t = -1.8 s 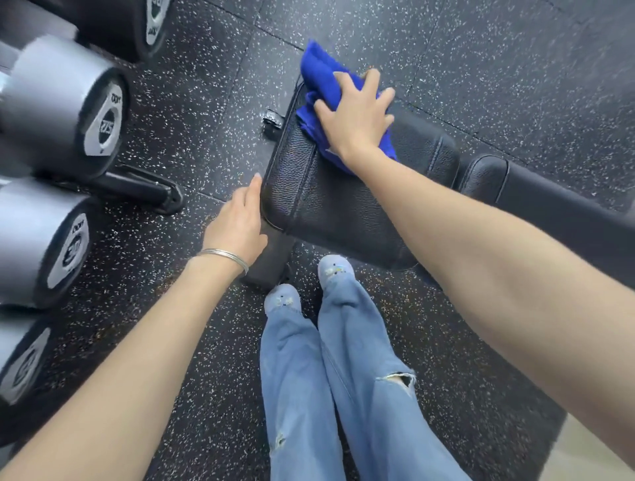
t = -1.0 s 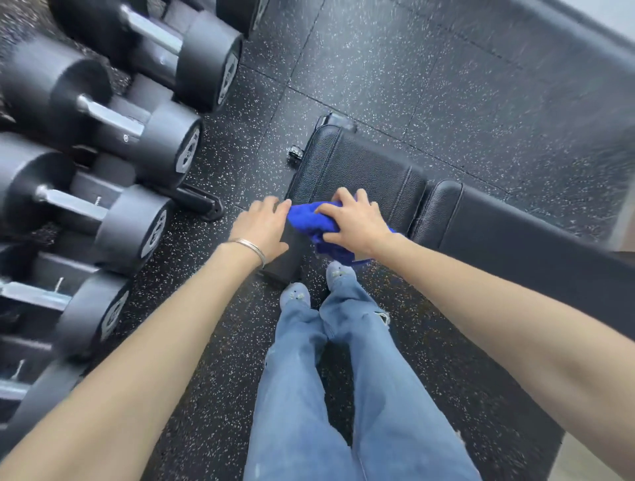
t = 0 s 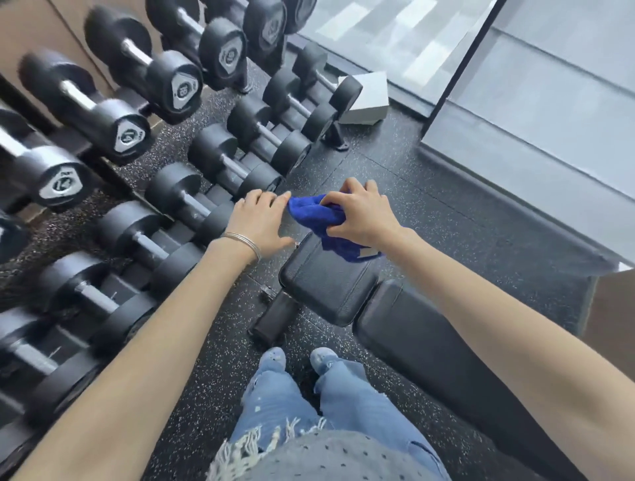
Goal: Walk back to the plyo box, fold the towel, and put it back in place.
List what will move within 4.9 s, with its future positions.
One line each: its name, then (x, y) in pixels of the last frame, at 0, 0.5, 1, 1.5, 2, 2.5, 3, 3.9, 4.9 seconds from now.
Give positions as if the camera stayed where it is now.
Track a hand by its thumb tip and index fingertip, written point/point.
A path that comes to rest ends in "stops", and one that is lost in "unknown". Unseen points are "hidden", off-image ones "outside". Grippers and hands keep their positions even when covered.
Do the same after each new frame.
blue towel: (332, 226) (328, 240) (271, 311) (226, 416) outside outside outside outside outside
left hand: (296, 237)/(287, 186) (287, 268)/(266, 222) (234, 378)/(185, 349) outside outside outside outside outside unknown
right hand: (327, 227)/(322, 206) (325, 245)/(309, 223) (265, 322)/(238, 310) (219, 442)/(186, 436) outside outside outside outside unknown

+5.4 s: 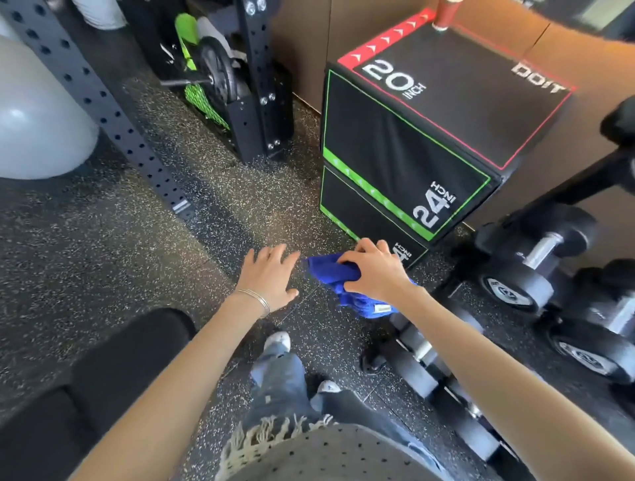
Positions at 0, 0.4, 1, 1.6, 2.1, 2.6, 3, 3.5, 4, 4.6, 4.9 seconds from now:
blue towel: (352, 283) (333, 210) (345, 169) (402, 116) (428, 94) (432, 86) (439, 97) (439, 104) (452, 96) (462, 100) (464, 96)
left hand: (299, 286)/(297, 244) (287, 210)/(296, 175) (303, 164)/(314, 137) (367, 116)/(377, 95) (393, 92)/(408, 75) (406, 74)/(422, 62) (426, 73)/(438, 69) (436, 78)/(446, 78) (445, 78)/(448, 81) (452, 98)/(464, 98) (449, 100)/(456, 96)
right hand: (343, 283)/(337, 261) (324, 207)/(324, 190) (338, 165)/(341, 151) (397, 111)/(398, 101) (425, 87)/(429, 80) (429, 84)/(441, 79) (463, 101)/(464, 99) (460, 98)/(460, 102) (483, 80)/(482, 82) (479, 109)/(479, 105) (473, 113)/(474, 109)

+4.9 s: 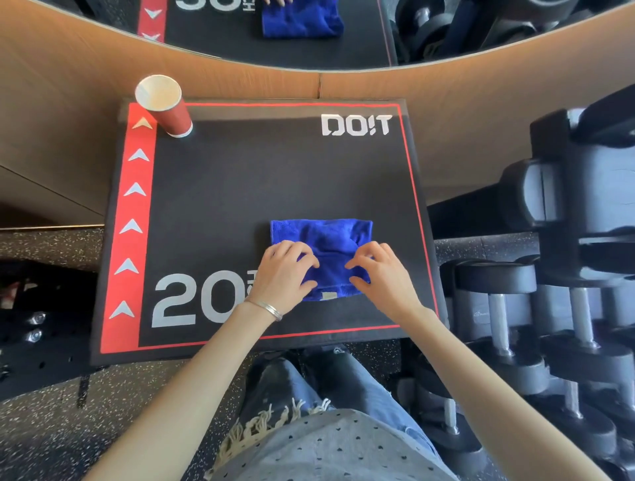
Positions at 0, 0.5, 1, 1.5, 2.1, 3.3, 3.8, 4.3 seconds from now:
blue towel: (322, 257) (322, 258) (323, 257) (322, 258) (321, 261) (353, 179) (363, 151) (368, 132)
left hand: (313, 283)/(313, 264) (295, 269)/(300, 265) (310, 281)/(308, 267) (283, 274)/(294, 274) (304, 288)/(308, 254) (339, 199)/(345, 166) (353, 171)/(357, 138) (362, 153)/(361, 124)
right hand: (354, 278)/(349, 265) (333, 293)/(337, 270) (339, 272)/(336, 263) (367, 280)/(354, 264) (348, 272)/(341, 253) (384, 191)/(374, 171) (393, 164)/(384, 144) (382, 156)/(387, 126)

